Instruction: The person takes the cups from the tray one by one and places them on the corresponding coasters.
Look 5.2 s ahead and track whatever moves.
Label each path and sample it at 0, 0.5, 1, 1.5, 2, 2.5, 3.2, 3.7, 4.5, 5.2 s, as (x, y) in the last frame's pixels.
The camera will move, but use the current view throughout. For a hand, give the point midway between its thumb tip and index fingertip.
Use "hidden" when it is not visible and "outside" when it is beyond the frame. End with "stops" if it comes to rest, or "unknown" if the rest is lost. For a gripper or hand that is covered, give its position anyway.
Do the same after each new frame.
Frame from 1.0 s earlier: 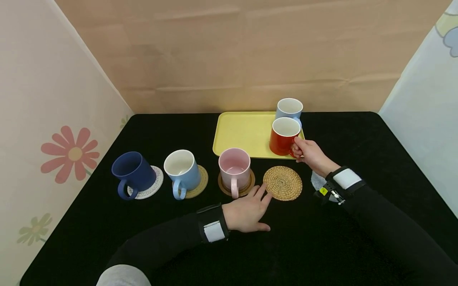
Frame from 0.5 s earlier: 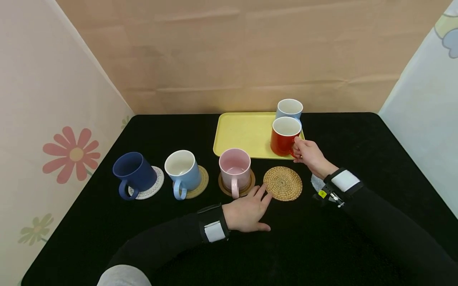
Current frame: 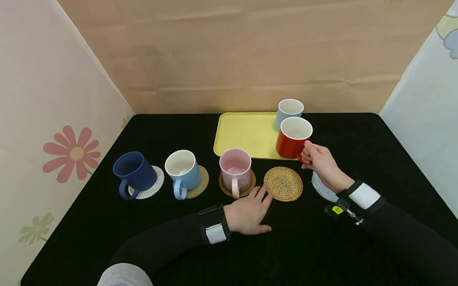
red mug: (293, 138) (293, 157) (289, 169) (289, 172) stops
right hand: (313, 150) (314, 172) (307, 187) (305, 188) (305, 193) (302, 197) (293, 198) (291, 198) (289, 196) (324, 174)

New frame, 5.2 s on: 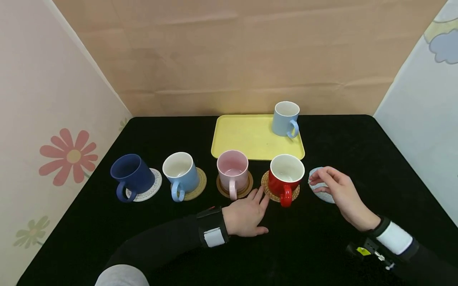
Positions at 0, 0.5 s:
right hand: (320, 174) (318, 126)

